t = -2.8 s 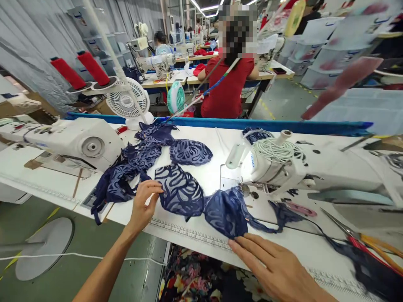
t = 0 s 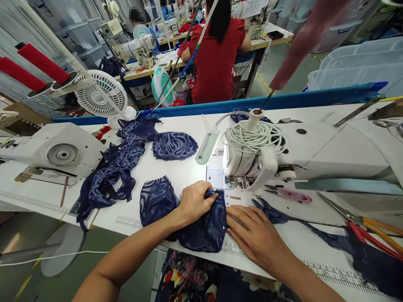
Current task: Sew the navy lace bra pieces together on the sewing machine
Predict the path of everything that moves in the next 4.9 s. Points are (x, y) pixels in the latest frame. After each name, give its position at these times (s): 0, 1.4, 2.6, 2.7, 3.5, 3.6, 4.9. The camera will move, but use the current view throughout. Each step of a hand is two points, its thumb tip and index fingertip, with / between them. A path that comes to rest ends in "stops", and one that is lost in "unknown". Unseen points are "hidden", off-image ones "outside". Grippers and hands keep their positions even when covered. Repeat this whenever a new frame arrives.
navy lace bra with two cups and side band: (201, 228) (202, 201) (203, 199) (203, 199) (200, 190) (200, 192) (199, 184)
left hand: (215, 194)/(212, 194) (225, 204)/(227, 190) (227, 201)/(228, 191) (227, 201)/(228, 192) (231, 230)/(222, 216) (215, 219)/(218, 214) (217, 197)/(227, 194)
right hand: (232, 226)/(224, 221) (242, 195)/(233, 189) (259, 190)/(250, 190) (258, 189)/(250, 191) (245, 207)/(241, 204) (240, 222)/(233, 214) (236, 223)/(230, 208)

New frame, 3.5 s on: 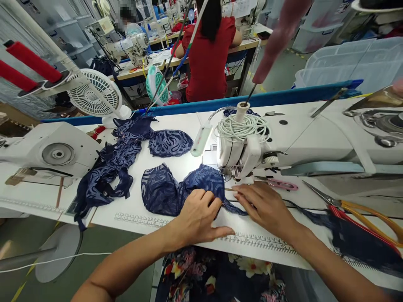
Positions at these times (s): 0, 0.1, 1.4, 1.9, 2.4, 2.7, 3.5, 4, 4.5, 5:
navy lace bra with two cups and side band: (196, 183) (197, 185) (196, 177) (196, 176) (195, 173) (194, 173) (196, 173) (196, 174) (200, 168) (198, 171)
left hand: (226, 218)/(218, 206) (212, 209)/(214, 204) (213, 189)/(222, 186) (215, 187)/(222, 186) (206, 191)/(220, 185) (210, 186)/(220, 186) (214, 184)/(219, 186) (215, 187)/(223, 185) (206, 182)/(213, 181) (216, 190)/(222, 188)
right hand: (238, 195)/(235, 193) (234, 210)/(227, 203) (231, 211)/(225, 198) (239, 203)/(239, 190) (265, 278)/(243, 269) (242, 196)/(223, 196) (245, 201)/(223, 197) (244, 203)/(225, 199) (247, 201)/(224, 194) (246, 202)/(225, 199)

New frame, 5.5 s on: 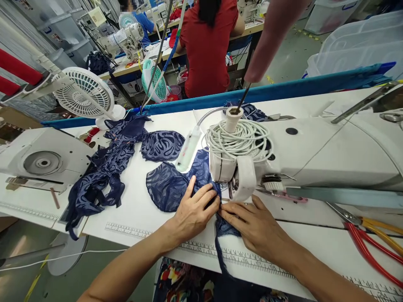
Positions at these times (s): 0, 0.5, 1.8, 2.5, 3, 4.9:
navy lace bra with two cups and side band: (191, 179) (187, 178) (186, 181) (187, 188) (187, 190) (185, 182)
left hand: (211, 204)/(220, 199) (208, 191)/(217, 189) (206, 191)/(213, 189) (208, 198)/(216, 197) (212, 194)/(216, 190) (209, 199)/(211, 198)
right hand: (244, 220)/(221, 215) (245, 213)/(219, 203) (240, 212)/(217, 201) (232, 219)/(217, 208) (232, 212)/(215, 198) (232, 193)/(220, 186)

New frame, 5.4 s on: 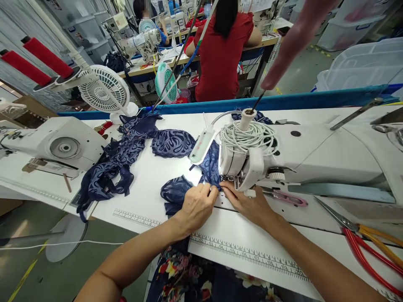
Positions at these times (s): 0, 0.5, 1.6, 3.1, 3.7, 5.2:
left hand: (209, 190)/(211, 191) (206, 186)/(201, 177) (214, 184)/(220, 186) (217, 180)/(217, 182) (216, 180)/(217, 183) (209, 187)/(217, 191)

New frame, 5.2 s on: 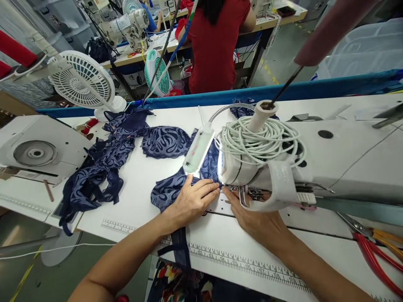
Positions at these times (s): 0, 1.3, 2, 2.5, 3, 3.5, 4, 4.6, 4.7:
navy lace bra with two cups and side band: (186, 183) (183, 180) (174, 184) (168, 218) (157, 250) (166, 255) (166, 273) (180, 251) (172, 258)
left hand: (207, 193)/(216, 196) (210, 188)/(217, 185) (185, 195)/(191, 195) (170, 203)/(175, 204) (165, 224)/(173, 218) (175, 224)/(178, 216) (176, 245)/(182, 248) (178, 234)/(181, 228) (176, 235)/(180, 235)
right hand: (240, 201)/(225, 196) (252, 197)/(249, 206) (225, 211)/(221, 208) (199, 218)/(197, 211) (187, 219)/(186, 218) (190, 221)/(192, 221) (196, 228)/(185, 227) (188, 237)/(179, 235) (189, 234)/(181, 230)

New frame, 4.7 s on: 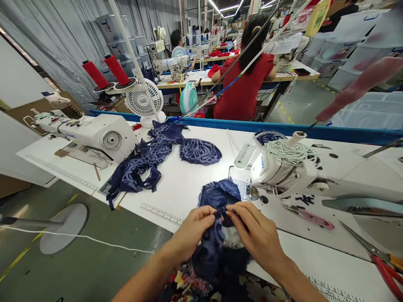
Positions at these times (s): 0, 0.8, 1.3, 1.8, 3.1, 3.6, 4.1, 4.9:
navy lace bra with two cups and side band: (216, 233) (221, 234) (226, 232) (226, 233) (226, 235) (227, 233) (227, 228) (236, 238)
left hand: (219, 217)/(221, 220) (231, 219)/(232, 222) (224, 214)/(224, 215) (226, 211)/(232, 210) (232, 210)/(235, 211) (232, 209)/(232, 212) (232, 202)/(229, 205) (232, 222)/(228, 221)
right hand: (233, 217)/(227, 211) (236, 213)/(229, 208) (238, 215)/(234, 215) (234, 213)/(233, 220) (240, 215)/(234, 214) (241, 215)/(236, 214) (244, 226)/(245, 219) (248, 226)/(241, 225)

